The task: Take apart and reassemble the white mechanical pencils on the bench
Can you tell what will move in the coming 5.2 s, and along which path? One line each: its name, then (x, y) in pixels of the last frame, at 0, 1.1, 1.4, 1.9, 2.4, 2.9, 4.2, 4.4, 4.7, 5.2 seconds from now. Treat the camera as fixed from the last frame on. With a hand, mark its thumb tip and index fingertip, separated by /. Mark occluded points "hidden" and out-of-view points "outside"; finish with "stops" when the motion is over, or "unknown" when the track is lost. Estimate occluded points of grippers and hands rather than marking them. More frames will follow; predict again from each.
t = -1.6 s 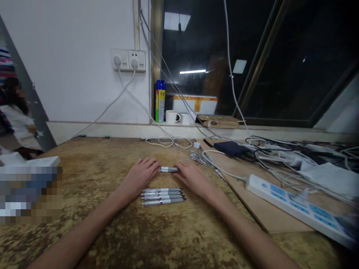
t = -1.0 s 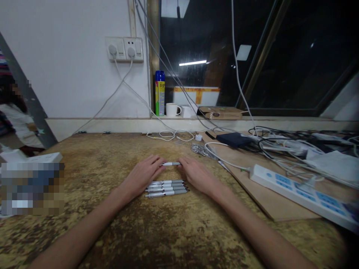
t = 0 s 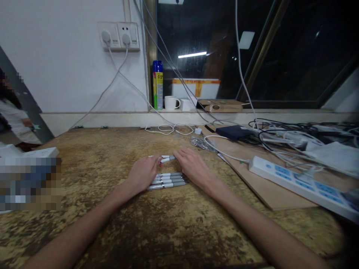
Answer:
white mechanical pencil with grey grip: (165, 157) (166, 157) (166, 157) (166, 158) (166, 157) (166, 157) (166, 156) (165, 156) (163, 156) (155, 152)
left hand: (160, 160)/(159, 166) (162, 160)/(163, 164) (162, 160)/(161, 166) (162, 159)/(159, 167) (161, 159)/(159, 168) (162, 159)/(164, 162) (157, 159)/(167, 155) (158, 159)/(168, 156) (159, 160)/(169, 154) (154, 155)/(157, 153)
right hand: (181, 159)/(176, 161) (173, 161)/(171, 161) (172, 162)/(170, 160) (172, 160)/(169, 160) (173, 160)/(171, 157) (176, 158)/(175, 154) (181, 150)/(179, 156) (178, 152)/(175, 160) (178, 151)/(176, 159) (185, 147)/(183, 153)

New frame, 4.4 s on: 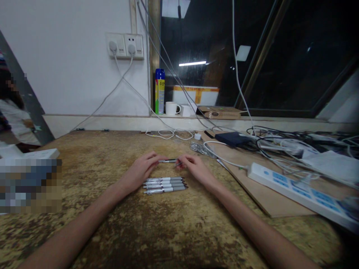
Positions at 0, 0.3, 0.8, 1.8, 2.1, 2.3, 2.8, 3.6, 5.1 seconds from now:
white mechanical pencil with grey grip: (166, 160) (164, 160) (156, 156) (156, 156) (157, 157) (156, 158) stops
left hand: (159, 163)/(169, 160) (160, 163)/(170, 158) (155, 158)/(158, 157) (152, 160)/(158, 155) (152, 160)/(158, 156) (152, 160)/(159, 157) (153, 161)/(159, 158) (153, 161)/(160, 158) (156, 163)/(162, 159)
right hand: (178, 156)/(176, 164) (179, 155)/(177, 163) (186, 151)/(184, 158) (186, 154)/(184, 153) (186, 153)/(184, 155) (186, 152)/(184, 157) (187, 150)/(185, 157) (187, 151)/(184, 156) (188, 149)/(187, 159)

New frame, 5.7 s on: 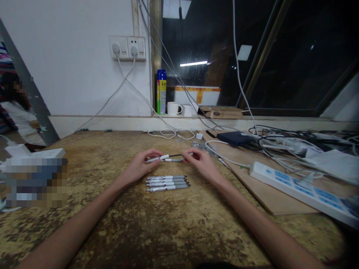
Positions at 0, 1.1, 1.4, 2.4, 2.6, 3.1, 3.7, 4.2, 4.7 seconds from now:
right hand: (184, 154)/(182, 157) (185, 152)/(181, 155) (188, 151)/(186, 149) (178, 159)/(177, 157) (179, 156)/(178, 156) (181, 158)/(176, 157) stops

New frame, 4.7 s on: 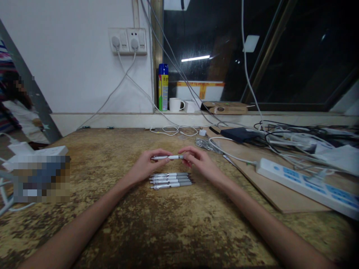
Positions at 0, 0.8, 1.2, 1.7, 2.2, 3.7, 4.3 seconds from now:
white mechanical pencil with grey grip: (172, 157) (174, 158) (174, 158) (174, 158) (172, 156) (193, 149) (193, 149)
left hand: (170, 160)/(174, 158) (171, 162)/(175, 159) (171, 162)/(174, 159) (171, 162)/(174, 158) (172, 160)/(169, 150) (158, 154)/(160, 155) (156, 158)/(160, 159)
right hand: (184, 155)/(179, 156) (183, 155)/(178, 156) (183, 155)/(178, 154) (182, 155)/(178, 155) (182, 154)/(177, 157) (204, 131)/(200, 130) (207, 131)/(204, 130)

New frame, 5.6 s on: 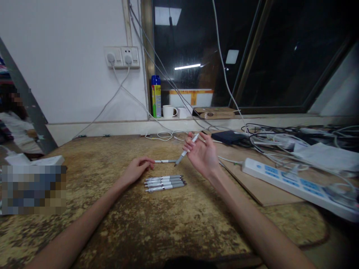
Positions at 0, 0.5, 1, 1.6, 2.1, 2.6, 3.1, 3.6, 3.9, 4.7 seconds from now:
white mechanical pencil with grey grip: (186, 150) (167, 157) (166, 159) (164, 169) (163, 175) stops
left hand: (152, 163)/(156, 164) (157, 158)/(162, 158) (155, 156)/(155, 159) (152, 172)/(152, 173) (150, 178)/(151, 178) (151, 176)/(152, 177) (152, 164)/(150, 167) (150, 164)/(148, 168) (150, 162)/(149, 168) (158, 167)/(160, 164)
right hand: (199, 132)/(194, 135) (167, 159)/(166, 156) (175, 154)/(174, 161) (175, 167)/(176, 171) (173, 174)/(175, 175) (174, 172)/(177, 176) (176, 165)/(177, 169) (178, 159)/(178, 160) (175, 161)/(176, 162) (166, 170)/(165, 164)

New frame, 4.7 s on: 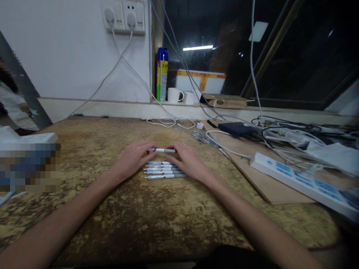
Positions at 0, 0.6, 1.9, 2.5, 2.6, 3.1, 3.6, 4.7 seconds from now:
white mechanical pencil with grey grip: (162, 150) (167, 149) (163, 150) (163, 152) (163, 152) (163, 150) (161, 149) (154, 143)
left hand: (159, 154)/(161, 151) (163, 151)/(160, 154) (159, 151)/(161, 153) (159, 152)/(156, 160) (158, 152)/(156, 160) (157, 149)/(154, 160) (156, 147)/(154, 160) (154, 145)/(157, 143)
right hand: (167, 157)/(167, 151) (181, 154)/(173, 153) (168, 154)/(167, 151) (166, 155)/(166, 151) (167, 152)/(166, 152) (169, 152)/(169, 149) (171, 153)/(172, 149) (182, 138)/(181, 139)

